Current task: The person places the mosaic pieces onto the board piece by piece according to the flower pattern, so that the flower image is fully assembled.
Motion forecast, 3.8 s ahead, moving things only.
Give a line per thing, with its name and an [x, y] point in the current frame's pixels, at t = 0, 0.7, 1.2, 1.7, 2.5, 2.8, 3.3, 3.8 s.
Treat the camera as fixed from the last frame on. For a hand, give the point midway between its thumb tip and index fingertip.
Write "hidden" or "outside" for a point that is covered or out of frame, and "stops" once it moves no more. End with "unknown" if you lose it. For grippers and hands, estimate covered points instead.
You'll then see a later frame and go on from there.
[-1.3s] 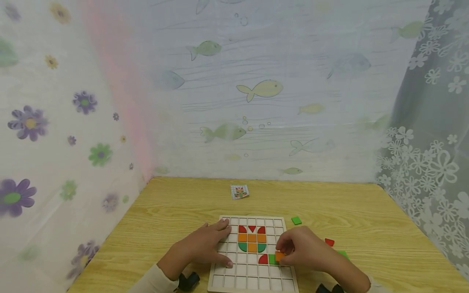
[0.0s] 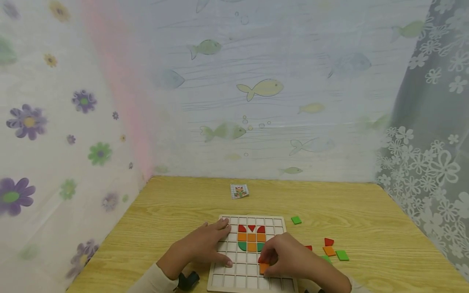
right hand: [258, 270] [258, 271] [258, 272] [258, 272] [278, 228] [287, 218] [292, 218] [293, 222]

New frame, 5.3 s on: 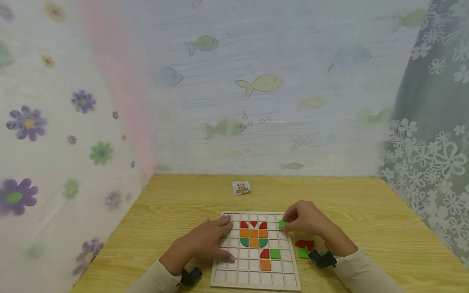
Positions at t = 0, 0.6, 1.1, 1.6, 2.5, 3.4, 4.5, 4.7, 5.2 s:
green square tile: [283, 225] [273, 233] [267, 240] [261, 245] [255, 252] stops
right hand: [280, 226] [270, 235] [264, 242] [258, 247] [251, 255] [250, 255] [261, 248] [268, 245] [288, 239]

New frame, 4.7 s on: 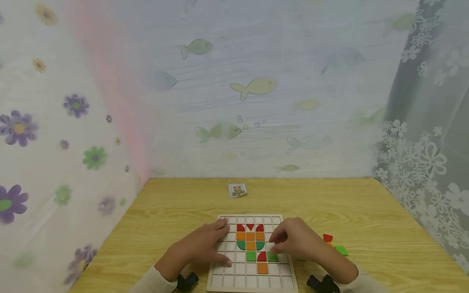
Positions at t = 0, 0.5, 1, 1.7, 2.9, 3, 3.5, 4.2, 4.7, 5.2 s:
red quarter-circle tile: [307, 246] [307, 246] [307, 246] [306, 242] [271, 238] [268, 240] [255, 244] [244, 250] [243, 254] [240, 255]
right hand: [266, 247] [285, 240] [298, 242] [301, 244] [267, 239] [264, 240] [250, 244] [240, 250] [238, 252] [238, 253]

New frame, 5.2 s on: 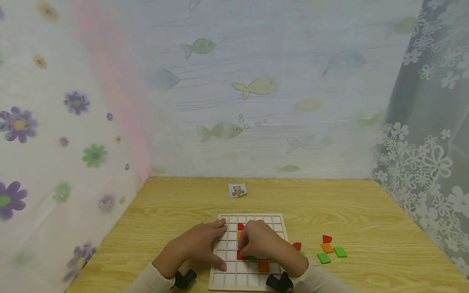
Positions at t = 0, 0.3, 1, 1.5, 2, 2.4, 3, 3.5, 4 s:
green square tile: [302, 253] [302, 253] [302, 253] [302, 253] [302, 253] [300, 257] [296, 251] [277, 246] [263, 243]
right hand: [238, 253] [237, 254] [247, 248] [270, 243] [291, 254] [295, 258] [293, 253] [274, 247] [260, 244]

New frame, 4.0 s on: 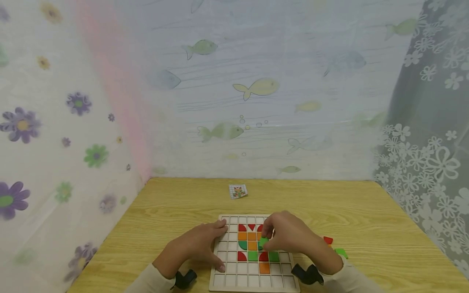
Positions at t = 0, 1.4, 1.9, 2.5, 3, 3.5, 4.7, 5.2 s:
green square tile: [264, 243] [234, 253] stops
right hand: [261, 244] [230, 254] [229, 257] [227, 257] [228, 256] [228, 255] [267, 242] [288, 241]

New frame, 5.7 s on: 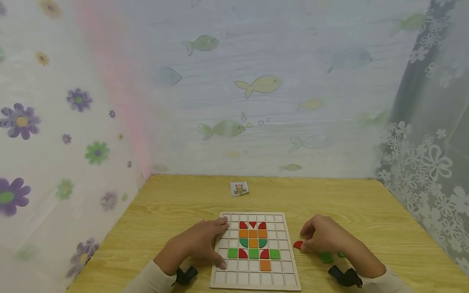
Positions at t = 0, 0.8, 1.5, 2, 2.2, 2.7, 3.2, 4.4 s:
red quarter-circle tile: [298, 245] [300, 241] [296, 234] [289, 231] [284, 232] [277, 246] [269, 261] [244, 272]
right hand: [297, 243] [299, 242] [292, 235] [284, 231] [280, 232] [271, 246] [262, 256] [240, 268]

